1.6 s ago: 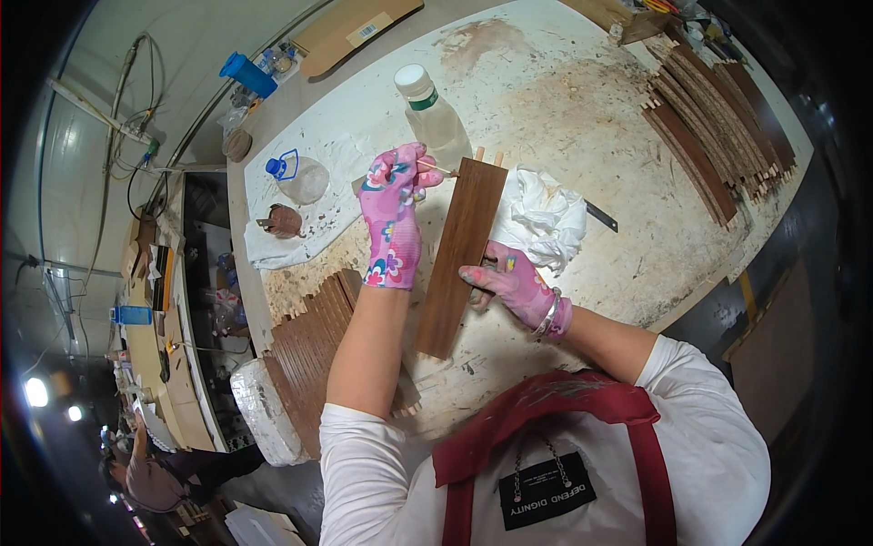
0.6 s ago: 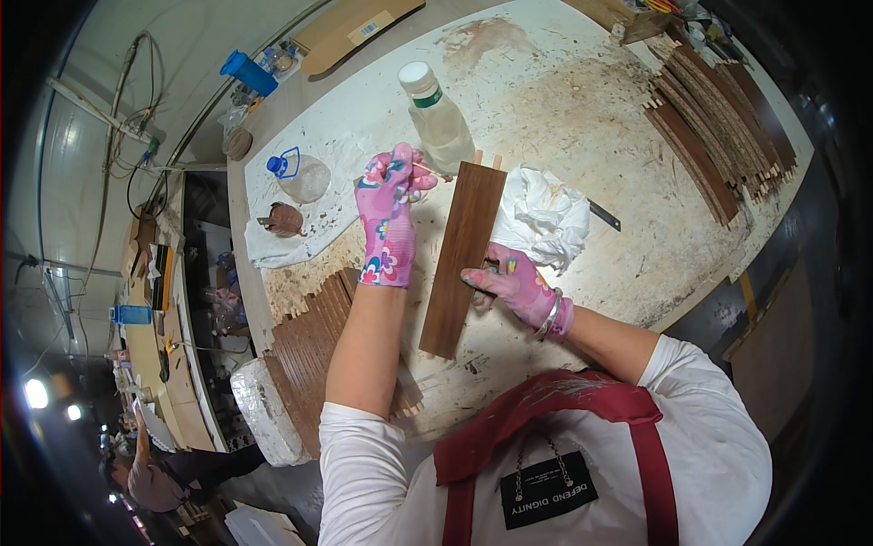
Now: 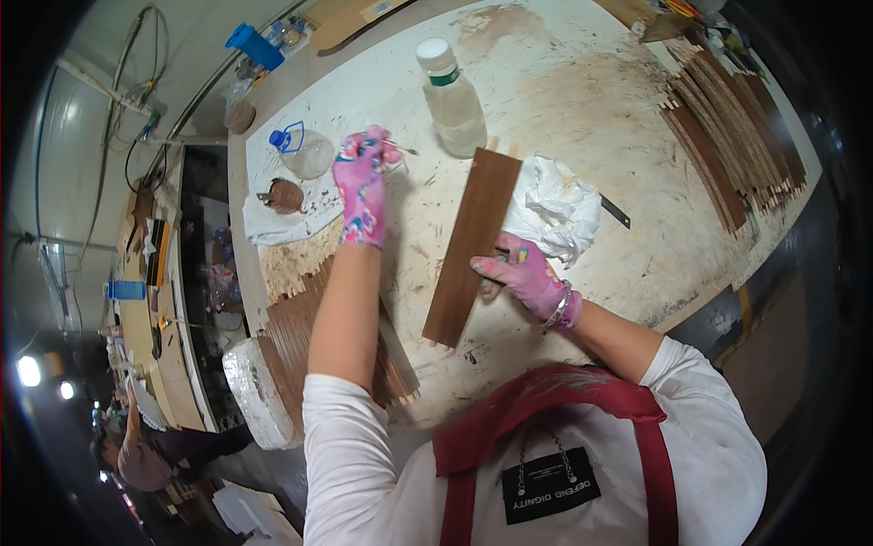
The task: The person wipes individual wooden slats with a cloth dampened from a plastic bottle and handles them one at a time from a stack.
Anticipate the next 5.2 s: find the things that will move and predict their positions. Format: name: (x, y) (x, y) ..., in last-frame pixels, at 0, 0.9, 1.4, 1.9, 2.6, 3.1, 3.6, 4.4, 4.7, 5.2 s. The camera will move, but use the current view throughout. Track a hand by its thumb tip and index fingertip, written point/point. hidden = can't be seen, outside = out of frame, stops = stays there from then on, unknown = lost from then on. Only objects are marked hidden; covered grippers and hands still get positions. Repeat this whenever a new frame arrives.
brown wooden slat with dowels: (472, 246) (476, 248) (441, 271) (462, 291) (384, 234) (373, 211) (394, 206) (430, 209) (425, 205) (414, 233)
white cloth: (557, 207) (557, 207) (531, 168) (464, 207) (509, 202) (445, 312) (543, 284) (459, 329) (482, 299) (547, 262)
left hand: (378, 130)/(385, 136) (473, 305)/(482, 276) (450, 314)/(460, 294) (473, 341)/(477, 332) (334, 256)/(386, 229) (325, 231)/(369, 206) (363, 225)/(376, 208) (419, 235)/(408, 212) (410, 222)/(405, 202) (414, 278)/(399, 237)
right hand: (476, 259)/(474, 243) (502, 271)/(498, 254) (524, 172)/(520, 147) (474, 185)/(476, 177) (516, 150)/(507, 156) (472, 326)/(464, 304) (539, 262)/(539, 254) (496, 329)/(471, 322) (491, 295)/(475, 275) (548, 253)/(527, 232)

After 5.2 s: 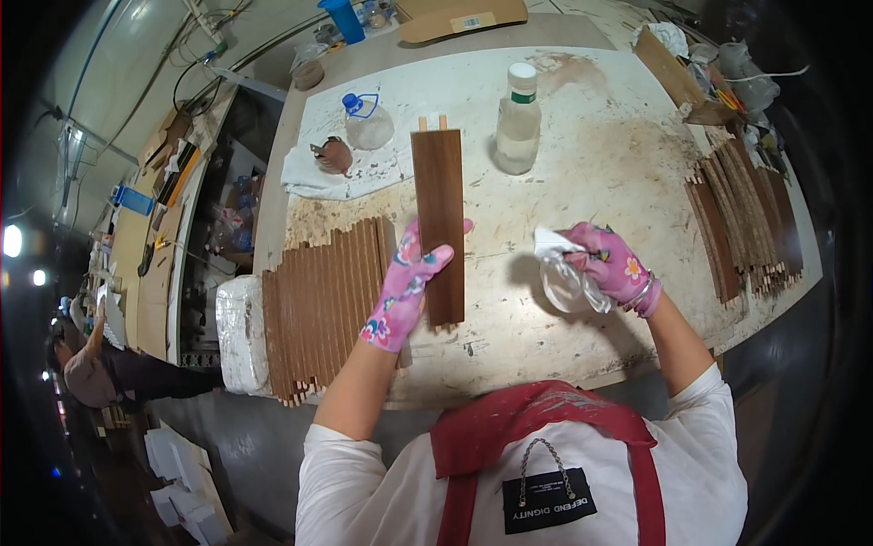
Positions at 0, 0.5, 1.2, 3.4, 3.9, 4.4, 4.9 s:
brown wooden slat with dowels: (441, 227) (468, 280) (485, 224) (713, 227) stops
brown wooden slat with dowels: (389, 259) (389, 259) (389, 259) (399, 283) (489, 274) (484, 287) (489, 287)
white cloth: (565, 273) (516, 164) (559, 246) (492, 261) (599, 248) (487, 250) (479, 277)
left hand: (453, 248)/(445, 212) (488, 284)/(489, 250) (511, 242)/(491, 211) (370, 194)/(369, 193) (484, 198)/(478, 184) (474, 349)/(437, 323) (477, 347)/(451, 331)
right hand: (568, 265)/(553, 244) (524, 175)/(502, 161) (545, 276)/(576, 212) (504, 285)/(508, 254) (629, 245)/(635, 220) (508, 284)/(485, 258) (504, 290)/(491, 275)

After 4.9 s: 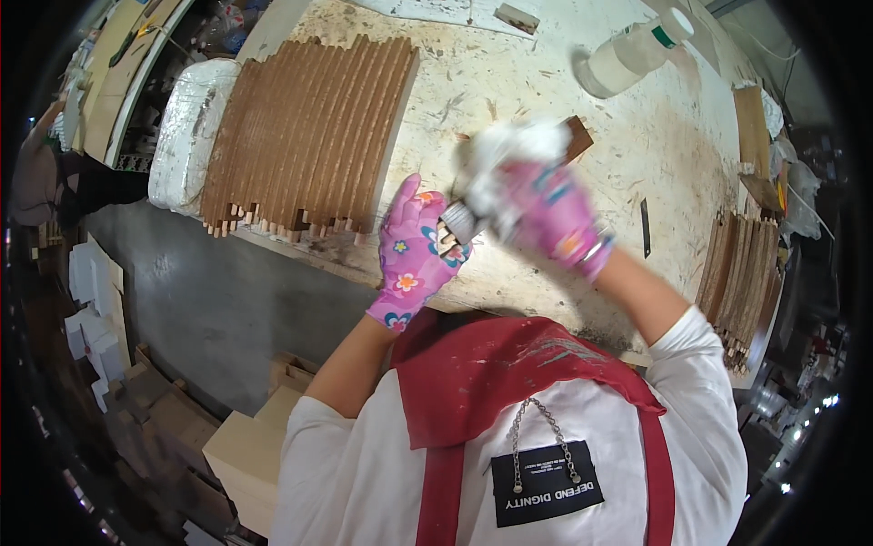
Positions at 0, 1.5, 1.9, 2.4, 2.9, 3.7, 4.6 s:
brown wooden slat with dowels: (513, 183) (517, 183) (523, 180) (511, 176) (474, 209) (632, 222) (719, 276)
white cloth: (502, 167) (494, 195) (649, 172) (471, 187) (519, 148) (570, 138) (570, 138)
left hand: (467, 241)/(445, 209) (461, 246)/(445, 209) (463, 246)/(450, 196) (441, 231)/(464, 236) (419, 231)/(458, 258) (511, 263)/(528, 224) (366, 159)/(369, 111)
right hand: (524, 195)/(519, 171) (509, 239)/(499, 212) (642, 164)/(646, 155) (474, 218)/(469, 204) (521, 166)/(522, 136) (623, 267)/(641, 225) (606, 193)/(635, 158)

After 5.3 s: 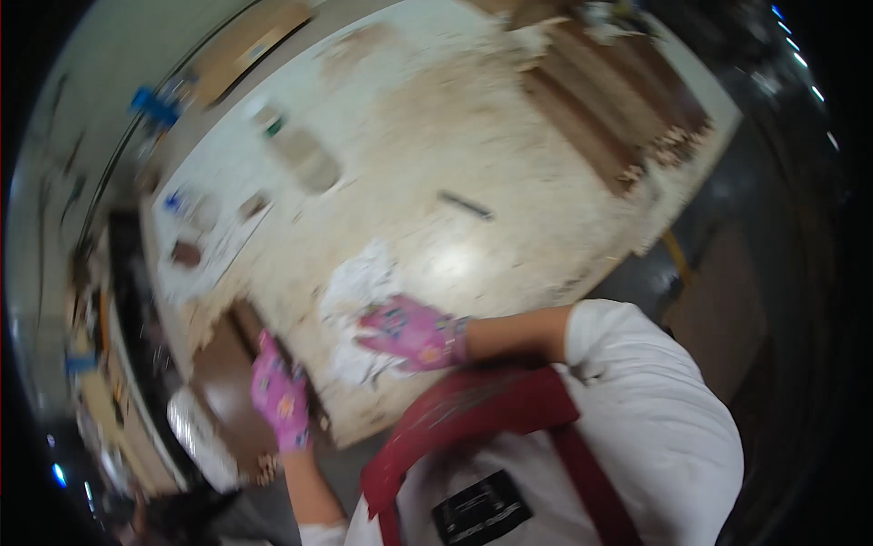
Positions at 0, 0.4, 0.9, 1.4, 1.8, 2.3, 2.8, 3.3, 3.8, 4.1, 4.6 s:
brown wooden slat with dowels: (278, 366) (313, 325) (354, 288) (359, 295) (369, 316) (383, 308) (387, 300) stops
brown wooden slat with dowels: (262, 369) (281, 353) stops
white cloth: (359, 311) (410, 250) (368, 240) (374, 189) (346, 214) stops
flat dark metal blade: (465, 205) (465, 205) (465, 205) (465, 205) (465, 205) (460, 193) (414, 342) (413, 350) stops
left hand: (294, 370)/(266, 333) (305, 336)/(290, 312) (363, 350)/(312, 335) (378, 349)/(322, 340) (391, 376)/(361, 354) (386, 304)/(382, 274) (396, 284)/(388, 276) stops
right hand: (395, 362)/(363, 337) (426, 289)/(406, 258) (377, 248)/(364, 220) (364, 195)/(362, 176) (390, 152)/(396, 123) (475, 193)/(477, 186) (432, 333)/(417, 323) (436, 341)/(411, 337) stops

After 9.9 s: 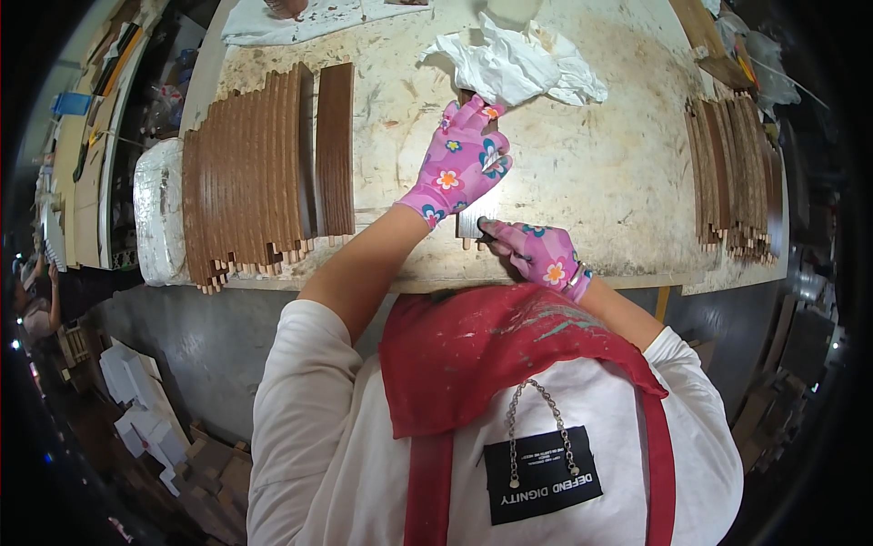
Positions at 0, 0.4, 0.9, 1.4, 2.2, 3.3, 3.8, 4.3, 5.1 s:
brown wooden slat with dowels: (476, 167) (477, 165) (480, 164) (477, 165) (479, 165) (479, 165) (481, 164) (480, 163) (466, 204)
flat dark metal blade: (488, 236) (489, 232) (497, 227) (492, 236) (498, 232) (493, 231) (552, 203) (522, 147) (552, 93)
left hand: (504, 157)/(499, 149) (504, 157)/(498, 149) (504, 155)/(501, 146) (504, 157)/(499, 148) (505, 155)/(500, 146) (505, 156)/(502, 147) (505, 156)/(505, 138) (484, 214)/(457, 151) (437, 291)/(414, 253)
right hand: (510, 246)/(486, 221) (509, 244)/(484, 218) (512, 241)/(493, 213) (511, 248)/(489, 221) (508, 238)/(496, 213) (507, 243)/(491, 215) (553, 194)/(547, 177) (532, 153)/(524, 149) (557, 103)/(554, 95)

